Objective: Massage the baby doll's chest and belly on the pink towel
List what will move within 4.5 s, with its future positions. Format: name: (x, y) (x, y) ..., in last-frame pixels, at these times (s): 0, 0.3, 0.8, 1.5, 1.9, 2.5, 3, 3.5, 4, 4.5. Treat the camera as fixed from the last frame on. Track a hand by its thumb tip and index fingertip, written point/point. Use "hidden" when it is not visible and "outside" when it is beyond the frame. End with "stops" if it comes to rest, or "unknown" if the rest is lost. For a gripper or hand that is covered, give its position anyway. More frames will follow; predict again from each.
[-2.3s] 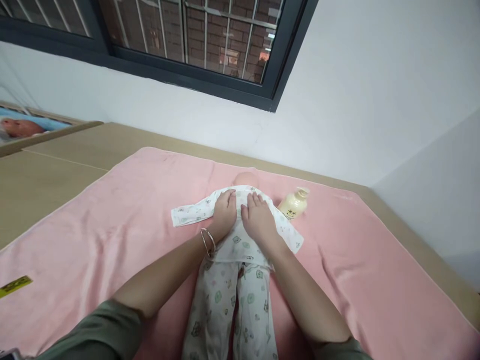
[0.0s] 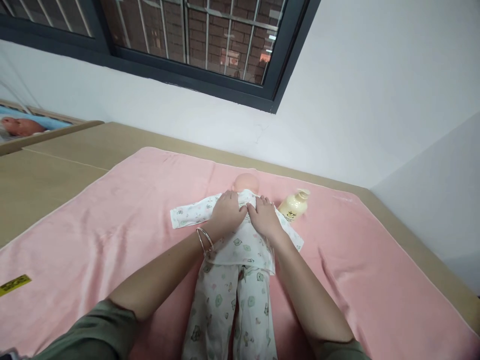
right hand: (249, 203)/(254, 199) (250, 203)/(248, 207) (251, 201)/(253, 197) (252, 201)/(253, 197) (249, 205)/(253, 201) (246, 204)/(251, 202) (248, 207)/(252, 202) (249, 202)/(251, 200) (247, 205)/(249, 201) (247, 206)/(251, 197)

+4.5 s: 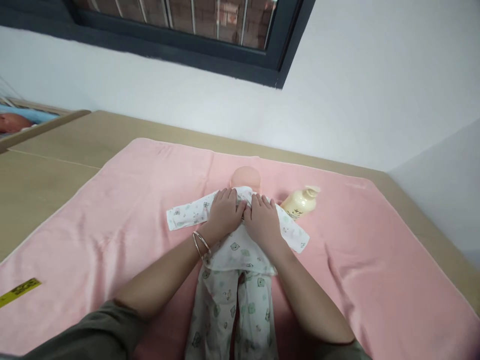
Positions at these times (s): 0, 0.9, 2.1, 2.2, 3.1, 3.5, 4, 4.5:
left hand: (242, 200)/(238, 192) (243, 203)/(243, 200) (242, 204)/(241, 193) (242, 203)/(239, 194) (242, 201)/(237, 199) (240, 213)/(234, 199) (241, 212)/(236, 197) (238, 201)/(236, 199)

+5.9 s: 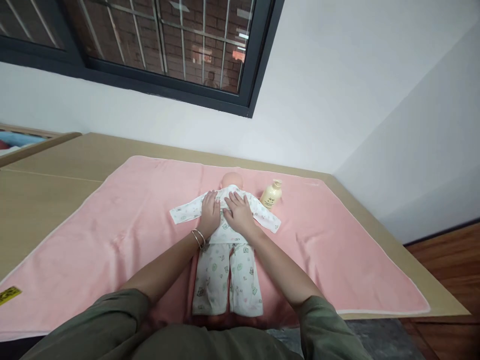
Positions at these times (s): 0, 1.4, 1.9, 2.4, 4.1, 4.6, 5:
baby doll in white patterned pajamas: (227, 234) (233, 228) (234, 231) (234, 222) stops
left hand: (217, 200)/(219, 191) (217, 203)/(214, 193) (218, 200)/(216, 191) (254, 169)/(263, 171) unknown

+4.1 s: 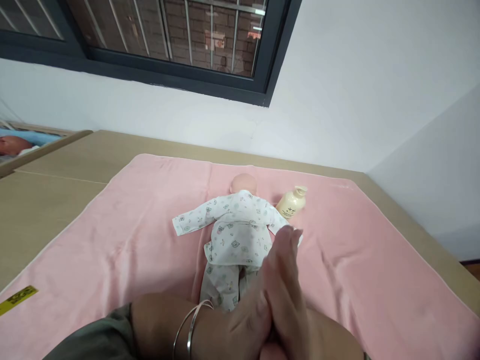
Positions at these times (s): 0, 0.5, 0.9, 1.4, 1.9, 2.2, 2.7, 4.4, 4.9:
right hand: (223, 328)/(245, 258) (193, 353)/(193, 283) (208, 300)/(237, 230) (237, 207)/(225, 200) (238, 212)/(236, 199) (236, 218)/(235, 203) (246, 210)/(250, 201) (251, 202)/(253, 195) (249, 201)/(254, 194)

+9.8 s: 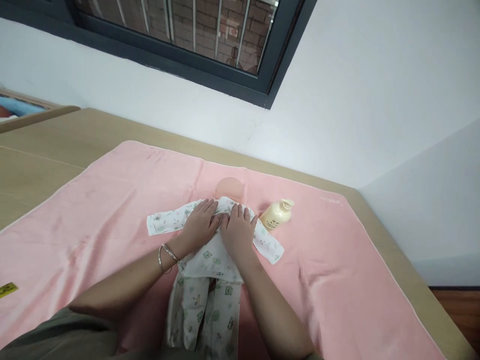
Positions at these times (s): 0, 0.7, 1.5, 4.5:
baby doll in white patterned pajamas: (213, 259) (215, 253) (216, 249) (212, 261)
left hand: (219, 213)/(219, 202) (223, 213)/(224, 208) (218, 209)/(222, 202) (261, 197)/(269, 200)

